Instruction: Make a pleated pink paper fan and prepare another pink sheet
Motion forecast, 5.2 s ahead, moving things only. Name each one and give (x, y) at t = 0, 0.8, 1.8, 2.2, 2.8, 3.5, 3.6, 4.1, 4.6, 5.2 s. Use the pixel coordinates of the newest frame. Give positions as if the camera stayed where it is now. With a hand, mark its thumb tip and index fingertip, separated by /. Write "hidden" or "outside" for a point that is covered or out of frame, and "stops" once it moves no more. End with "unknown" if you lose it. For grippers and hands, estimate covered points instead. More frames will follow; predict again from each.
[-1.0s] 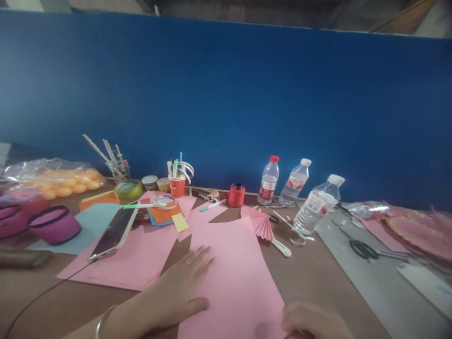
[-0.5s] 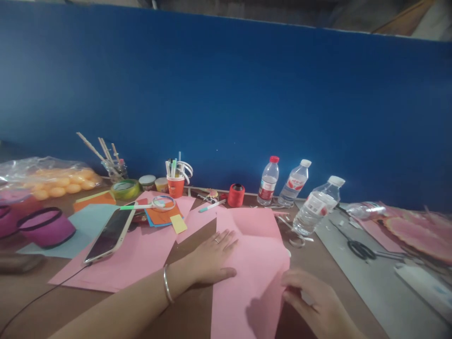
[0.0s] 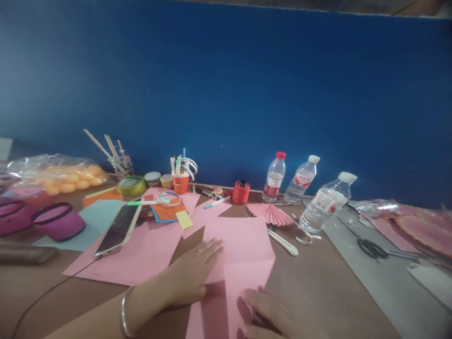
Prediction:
pink paper sheet: (237, 268) (236, 257) (232, 257) (229, 256) (231, 251) (226, 238) stops
left hand: (210, 286)/(225, 250) (201, 245)/(209, 237) (205, 251)/(214, 245) (205, 251)/(213, 244) (212, 268)/(217, 242) (212, 246)/(213, 226) (214, 244)/(214, 224) (218, 258)/(216, 225) stops

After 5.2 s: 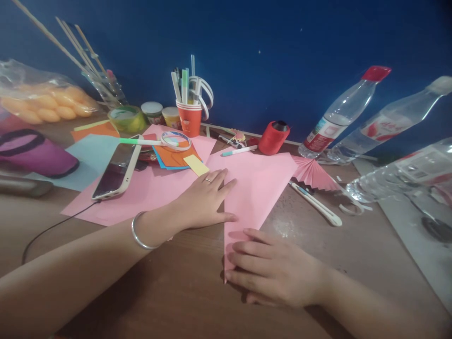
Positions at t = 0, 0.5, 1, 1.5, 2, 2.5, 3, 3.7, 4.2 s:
right hand: (247, 299)/(227, 273) (247, 306)/(227, 277) (251, 323)/(222, 286) (251, 322)/(227, 281) (251, 321)/(227, 280) (251, 323)/(227, 281) (248, 322)/(226, 284) (243, 265)/(233, 225) (244, 269)/(233, 225)

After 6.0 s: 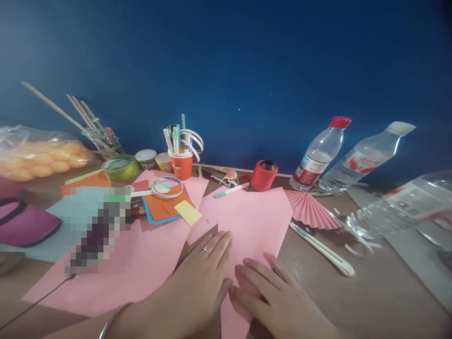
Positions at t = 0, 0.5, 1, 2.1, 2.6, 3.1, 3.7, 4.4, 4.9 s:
pink paper sheet: (250, 239) (250, 241) (249, 240) (259, 261) (259, 260) (258, 260) (256, 264) (260, 272) (242, 247)
white utility knife: (323, 249) (323, 249) (323, 249) (323, 249) (323, 249) (323, 249) (323, 249) (323, 235) (326, 236)
left hand: (222, 276)/(235, 244) (229, 325)/(239, 249) (237, 322)/(240, 250) (220, 336)/(246, 283) (224, 333)/(247, 284) outside/(247, 280) outside/(250, 280) outside/(249, 280) (231, 329)/(234, 250)
right hand: (247, 307)/(232, 288) (248, 316)/(241, 306) (251, 329)/(237, 275) outside/(239, 326) (250, 325)/(251, 308) (250, 332)/(250, 272) outside/(254, 259) (320, 232)/(321, 206) (267, 311)/(252, 269)

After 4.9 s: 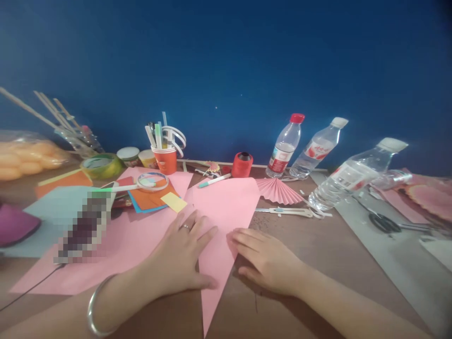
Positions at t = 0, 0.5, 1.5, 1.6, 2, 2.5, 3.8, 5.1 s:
pink paper sheet: (222, 226) (225, 228) (225, 227) (224, 227) (222, 247) (217, 256) (217, 263) (229, 238)
left hand: (214, 289)/(216, 230) (214, 271)/(218, 229) (217, 277)/(217, 230) (217, 276)/(218, 230) (203, 323)/(212, 263) (201, 261)/(205, 239) (210, 267)/(219, 229) (201, 232)/(206, 217)
right hand: (242, 270)/(231, 242) outside/(213, 305) (250, 245)/(243, 230) (255, 226)/(251, 213) (275, 213)/(273, 212) (259, 232)/(255, 221) (253, 255)/(247, 226) (267, 251)/(252, 221)

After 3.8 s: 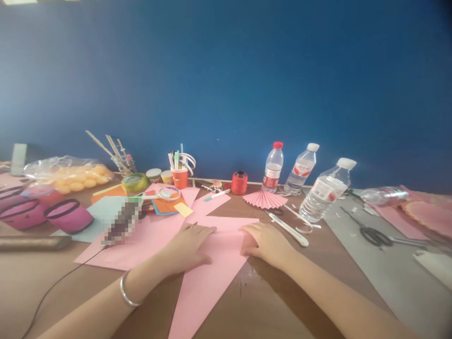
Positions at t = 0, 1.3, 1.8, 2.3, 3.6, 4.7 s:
pink paper sheet: (213, 256) (224, 236) (229, 236) (228, 230) (235, 229) (232, 230)
left hand: (207, 259)/(216, 230) (202, 230)/(207, 220) (207, 235)/(214, 217) (220, 272)/(237, 252) (222, 267)/(238, 252) (269, 278)/(275, 256)
right hand: (243, 253)/(240, 230) (253, 248)/(242, 224) (252, 247)/(242, 227) (246, 240)/(243, 219) (271, 249)/(255, 220) (269, 244)/(257, 222)

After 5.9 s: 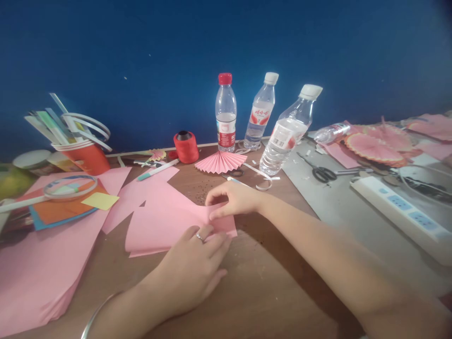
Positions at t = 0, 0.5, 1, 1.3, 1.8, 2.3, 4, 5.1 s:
left hand: (226, 269)/(231, 240) (226, 276)/(233, 250) (226, 277)/(232, 251) (227, 277)/(237, 248) (207, 264)/(226, 252) (200, 261)/(221, 253) (177, 254)/(186, 263) (164, 266)/(173, 234)

